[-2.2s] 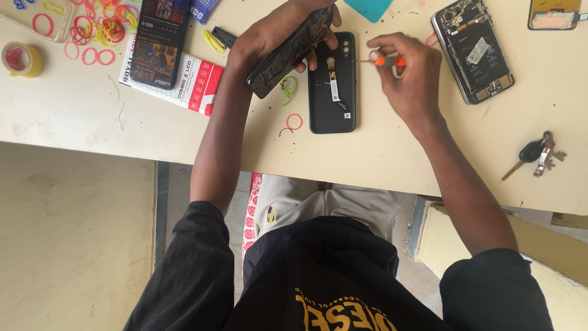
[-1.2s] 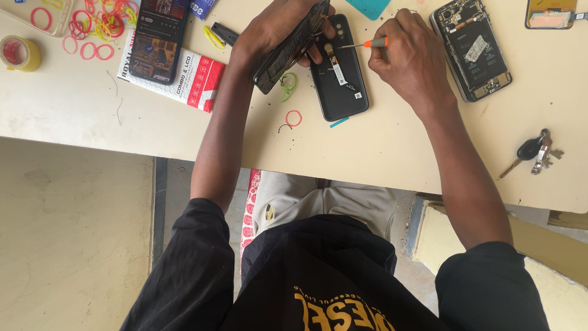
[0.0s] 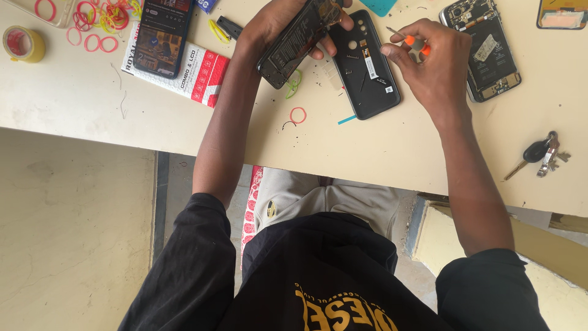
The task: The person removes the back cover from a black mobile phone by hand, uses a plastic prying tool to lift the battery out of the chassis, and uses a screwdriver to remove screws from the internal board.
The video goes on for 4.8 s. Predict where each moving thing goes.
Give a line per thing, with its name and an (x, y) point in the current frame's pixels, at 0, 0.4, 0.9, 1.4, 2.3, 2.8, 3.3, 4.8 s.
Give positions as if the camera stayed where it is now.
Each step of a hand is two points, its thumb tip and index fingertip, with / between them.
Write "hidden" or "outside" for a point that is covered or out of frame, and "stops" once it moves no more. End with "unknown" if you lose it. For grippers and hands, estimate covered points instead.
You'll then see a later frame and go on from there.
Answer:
black phone with exposed battery and board: (300, 40) (292, 37) (293, 36) (300, 35) (301, 32) (303, 33) (303, 33) (315, 37)
orange and grey screwdriver: (414, 43) (411, 45) (481, 20) (423, 46) (365, 68) (366, 64) (374, 61) (440, 27)
black phone back cover: (365, 65) (373, 64) (427, 49) (385, 61) (379, 48) stops
left hand: outside/(343, 6) outside/(343, 1) outside outside outside outside/(353, 9) outside/(349, 8) outside/(362, 1)
right hand: (380, 54)/(394, 46) (396, 54)/(402, 46) (461, 39)/(462, 28) (393, 49)/(400, 35) (362, 72)/(358, 61) (367, 72)/(365, 63) (369, 69)/(363, 62) (418, 45)/(431, 50)

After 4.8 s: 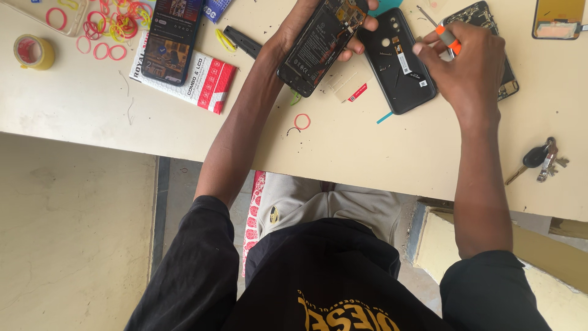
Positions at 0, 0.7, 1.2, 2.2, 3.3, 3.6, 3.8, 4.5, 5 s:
black phone with exposed battery and board: (322, 44) (331, 48) (335, 52) stops
orange and grey screwdriver: (445, 35) (425, 20) (419, 26) (404, 30) (412, 29) (411, 30) (410, 27) (403, 28) (403, 31)
left hand: outside/(368, 10) outside/(382, 8) outside/(383, 20) outside/(380, 30) outside/(383, 24) outside/(376, 30) outside/(378, 24) stops
right hand: (422, 53)/(435, 58) (422, 26)/(428, 10) (414, 30)/(408, 24) (398, 37)/(390, 27) (423, 15)/(418, 4) (421, 26)/(415, 13) (414, 23)/(413, 7) (404, 32)/(403, 20) (403, 33)/(403, 14)

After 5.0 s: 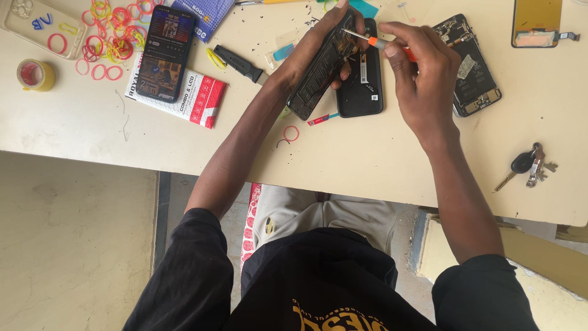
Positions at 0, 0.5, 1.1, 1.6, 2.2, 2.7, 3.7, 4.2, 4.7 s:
black phone with exposed battery and board: (323, 65) (323, 66) (330, 82) (323, 62) (335, 66) (332, 64) (337, 65) (336, 65) (333, 71)
orange and grey screwdriver: (382, 44) (391, 44) (403, 59) (424, 29) (430, 23) (423, 38) (384, 50) (386, 50) (395, 49)
left hand: (343, 1)/(360, 38) (341, 4)/(360, 38) (378, 59)/(364, 42) outside/(362, 25) (329, 6)/(378, 15) (324, 6)/(375, 15) (332, 4)/(376, 21) (339, 7)/(372, 24) (347, 4)/(369, 37)
right hand: (382, 46)/(381, 29) (387, 51)/(385, 33) (404, 66)/(393, 53) (425, 38)/(422, 25) (438, 25)/(429, 15) (412, 40)/(422, 28) (378, 56)/(384, 47) (382, 54)/(384, 45) (392, 49)/(391, 43)

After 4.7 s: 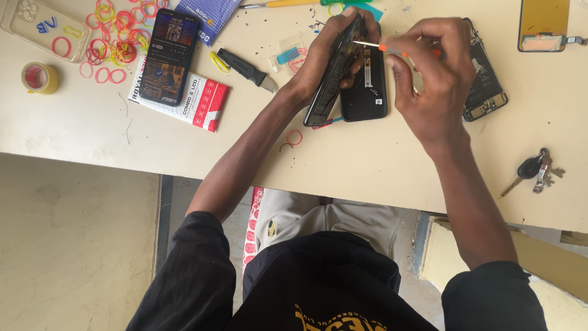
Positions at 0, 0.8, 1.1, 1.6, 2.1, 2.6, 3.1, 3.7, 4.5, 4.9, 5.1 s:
black phone with exposed battery and board: (334, 72) (328, 62) (331, 62) (330, 61) (332, 63) (331, 81) (318, 56) (337, 65) (347, 66) stops
orange and grey screwdriver: (397, 51) (394, 41) (394, 43) (392, 47) (398, 51) (410, 52) (421, 44) (379, 55) stops
left hand: (349, 4)/(371, 38) (340, 10)/(365, 34) (342, 10)/(364, 27) (342, 9)/(363, 30) (352, 12)/(364, 30) (383, 64)/(367, 39) outside/(361, 21) (328, 1)/(378, 20) (336, 8)/(368, 34) (338, 11)/(374, 39) (339, 13)/(359, 26)
right hand: (394, 50)/(393, 44) (393, 37)/(394, 24) (395, 40)/(396, 19) (393, 38)/(389, 26) (390, 55)/(392, 41) (405, 62)/(403, 45) (415, 39)/(420, 32) (372, 56)/(369, 36) (378, 57)/(370, 42) stops

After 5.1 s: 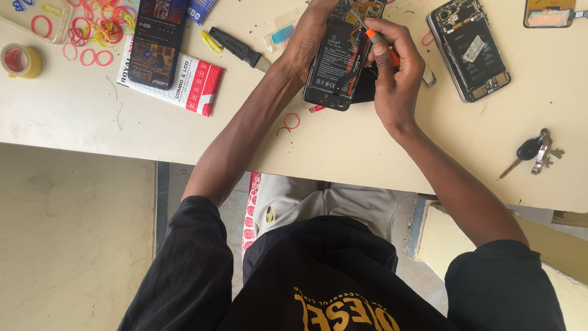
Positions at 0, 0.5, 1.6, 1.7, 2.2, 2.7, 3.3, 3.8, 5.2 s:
black phone with exposed battery and board: (343, 51) (343, 47) (344, 59) (345, 59) (346, 70) (345, 71) (338, 77) (341, 76) (339, 65)
orange and grey screwdriver: (378, 40) (380, 33) (413, 29) (415, 30) (403, 41) (409, 40) (411, 44) (421, 42) (439, 8)
left hand: outside/(356, 7) outside/(365, 17) outside/(372, 15) outside/(371, 13) outside/(375, 6) (380, 0)/(380, 20) (392, 6)/(385, 38) (395, 1)/(387, 46) outside/(377, 8)
right hand: (375, 42)/(368, 25) (379, 37)/(372, 19) (388, 23)/(389, 14) (387, 23)/(389, 17) (372, 29)/(381, 7) (375, 32)/(386, 28) (375, 39)/(385, 43) (382, 31)/(388, 39) (430, 11)/outside

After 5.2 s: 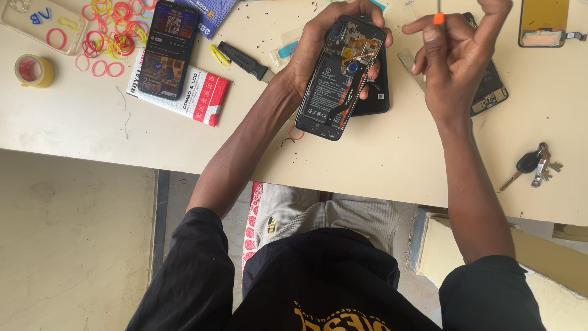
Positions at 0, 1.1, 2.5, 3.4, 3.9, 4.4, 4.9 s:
orange and grey screwdriver: (439, 26) (412, 42) (404, 45) stops
left hand: outside/(378, 24) (342, 2)/(372, 21) (356, 13)/(373, 35) (356, 19)/(371, 35) (355, 18)/(371, 36) (353, 17)/(372, 32) (354, 11)/(371, 37)
right hand: (430, 29)/(450, 4) (403, 44)/(407, 39) (411, 48)/(412, 31) (406, 41)/(410, 25) (414, 48)/(409, 28) (406, 45)/(407, 23) (405, 47)/(408, 24)

